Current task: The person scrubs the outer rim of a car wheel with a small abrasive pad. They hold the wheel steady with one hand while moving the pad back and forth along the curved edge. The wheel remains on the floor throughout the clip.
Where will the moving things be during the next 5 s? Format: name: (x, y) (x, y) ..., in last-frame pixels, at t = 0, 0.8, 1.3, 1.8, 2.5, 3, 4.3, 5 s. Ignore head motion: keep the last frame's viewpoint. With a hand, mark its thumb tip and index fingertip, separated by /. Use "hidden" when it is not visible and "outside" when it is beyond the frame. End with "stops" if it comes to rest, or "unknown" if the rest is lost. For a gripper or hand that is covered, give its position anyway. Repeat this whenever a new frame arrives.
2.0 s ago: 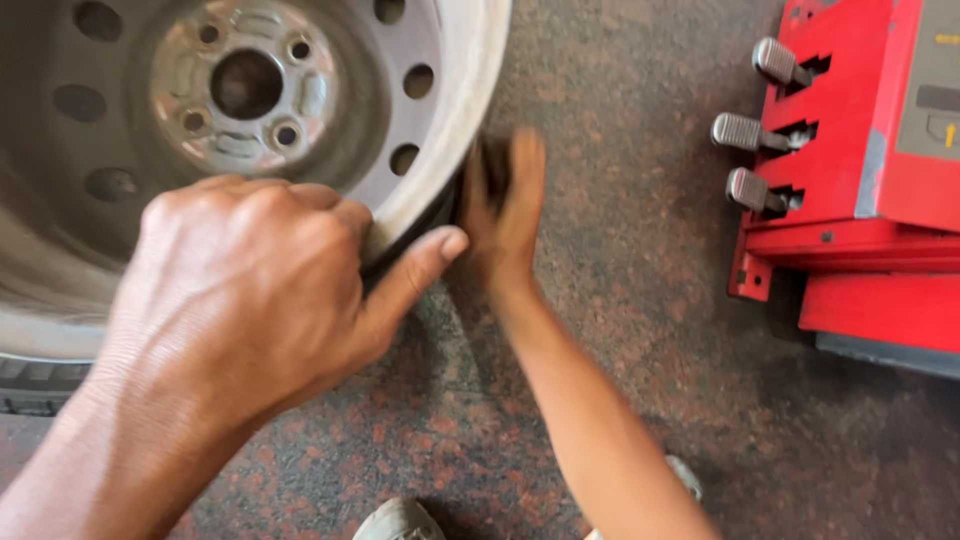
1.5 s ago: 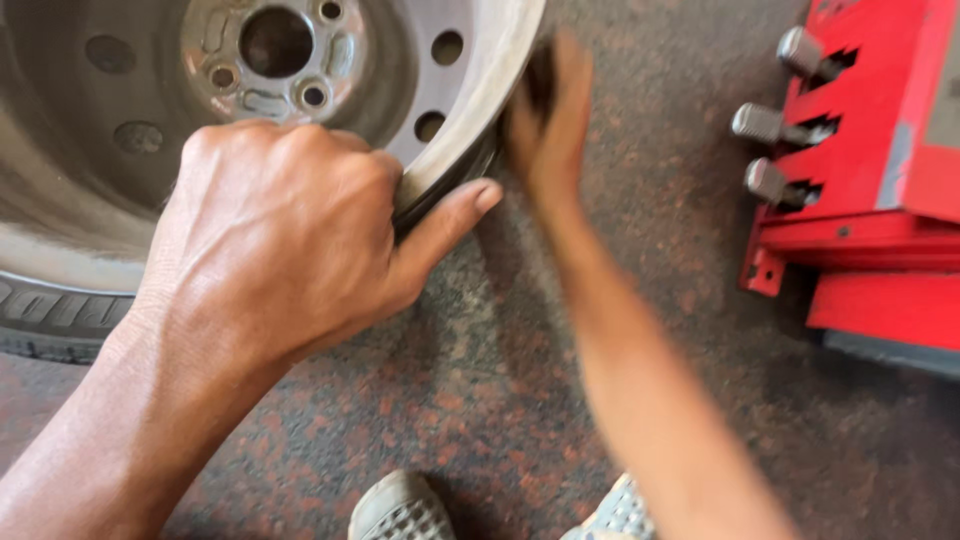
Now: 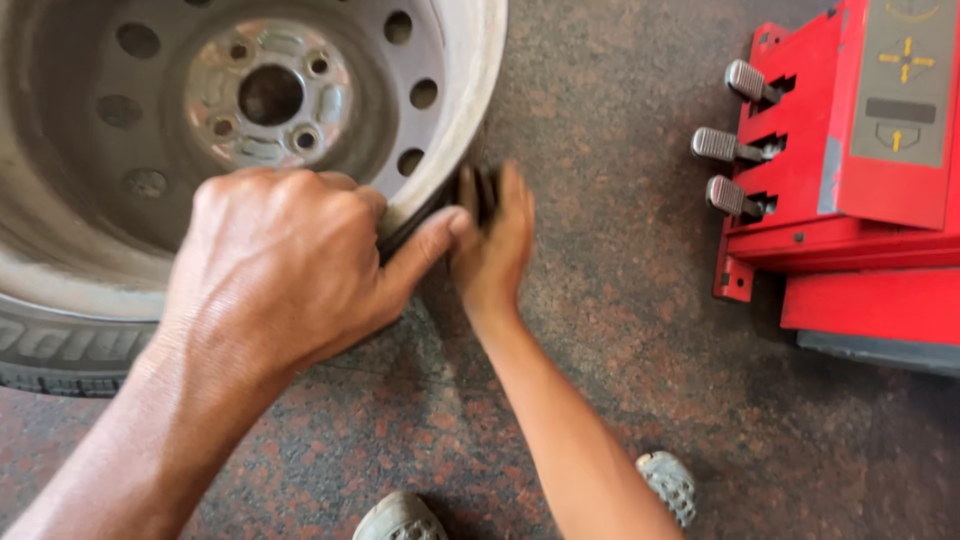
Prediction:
gray steel wheel rim: (247, 102) (251, 111) (247, 100) (255, 114) (250, 120) (248, 102) (256, 112) (274, 118)
small dark abrasive pad: (485, 187) (497, 142) (503, 175) (490, 123) (495, 102) (479, 203) (504, 109) (511, 119)
left hand: (453, 226)/(334, 260) (441, 227)/(325, 260) (445, 233)/(334, 263) (444, 228)/(329, 264) (448, 221)/(329, 255) (457, 225)/(333, 256) (458, 200)/(351, 249) (467, 218)/(364, 270)
right hand: (462, 168)/(515, 137) (482, 154)/(479, 118) (484, 173)/(479, 136) (477, 170)/(476, 130) (485, 174)/(477, 136) (470, 191)/(474, 153) (487, 126)/(477, 102) (490, 141)/(485, 116)

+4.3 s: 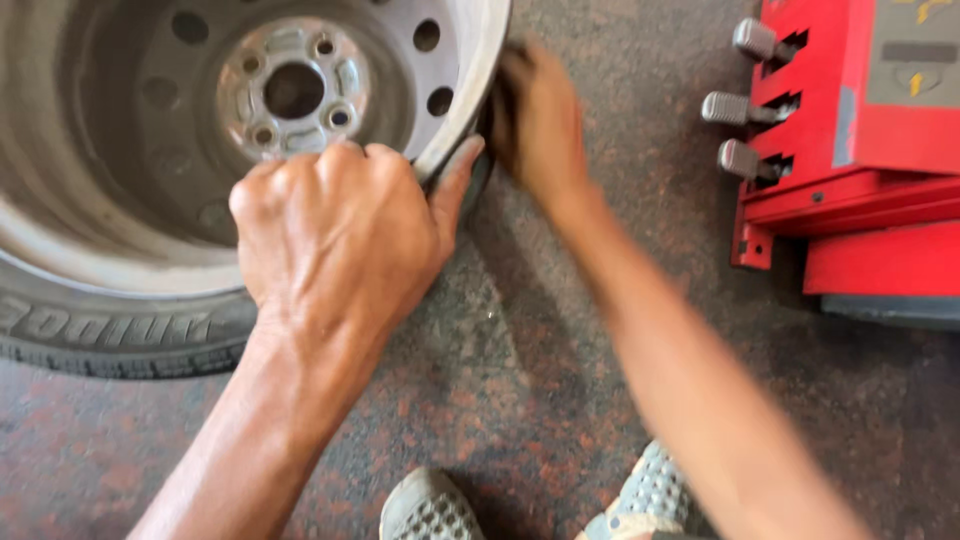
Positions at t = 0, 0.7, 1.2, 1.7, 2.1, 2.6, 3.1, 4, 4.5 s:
small dark abrasive pad: (507, 83) (514, 92) (497, 195) (508, 149) (520, 119) (532, 114) (539, 47) (523, 152) (540, 42)
left hand: (462, 170)/(361, 225) (471, 186)/(375, 244) (471, 176)/(376, 237) (476, 170)/(371, 229) (467, 166)/(365, 229) (474, 160)/(373, 223) (476, 169)/(377, 236) (475, 190)/(385, 250) (479, 184)/(382, 241)
right hand: (490, 102)/(480, 78) (495, 116)/(488, 91) (481, 203)/(483, 162) (497, 151)/(497, 122) (481, 142)/(488, 116) (508, 111)/(517, 99) (504, 84)/(511, 82) (491, 98)/(508, 86) (506, 72)/(506, 70)

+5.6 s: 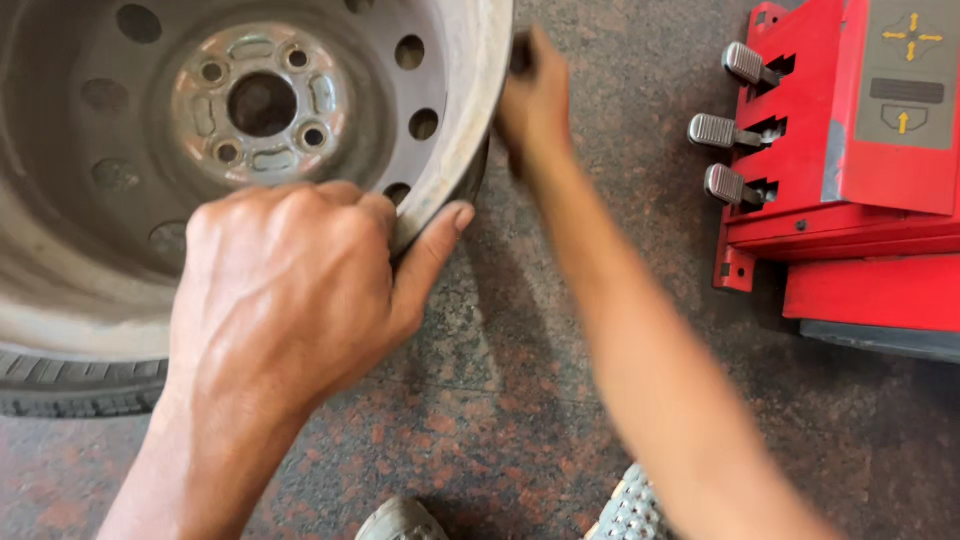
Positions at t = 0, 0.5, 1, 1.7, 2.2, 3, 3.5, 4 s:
gray steel wheel rim: (243, 117) (221, 115) (233, 114) (234, 110) (230, 104) (236, 114) (238, 124) (234, 112)
small dark abrasive pad: (519, 56) (499, 119) (504, 77) (505, 73) (502, 172) (501, 170) (512, 98) (485, 220)
left hand: (448, 225)/(352, 273) (404, 232)/(279, 269) (432, 219)/(337, 268) (432, 236)/(340, 277) (429, 248)/(340, 287) (445, 227)/(348, 275) (447, 213)/(346, 264) (442, 220)/(347, 271)
right hand: (474, 71)/(485, 50) (467, 126)/(483, 125) (469, 99)/(484, 101) (477, 91)/(491, 80) (484, 117)/(491, 106) (481, 142)/(494, 135) (480, 123)/(491, 120) (465, 171)/(477, 176)

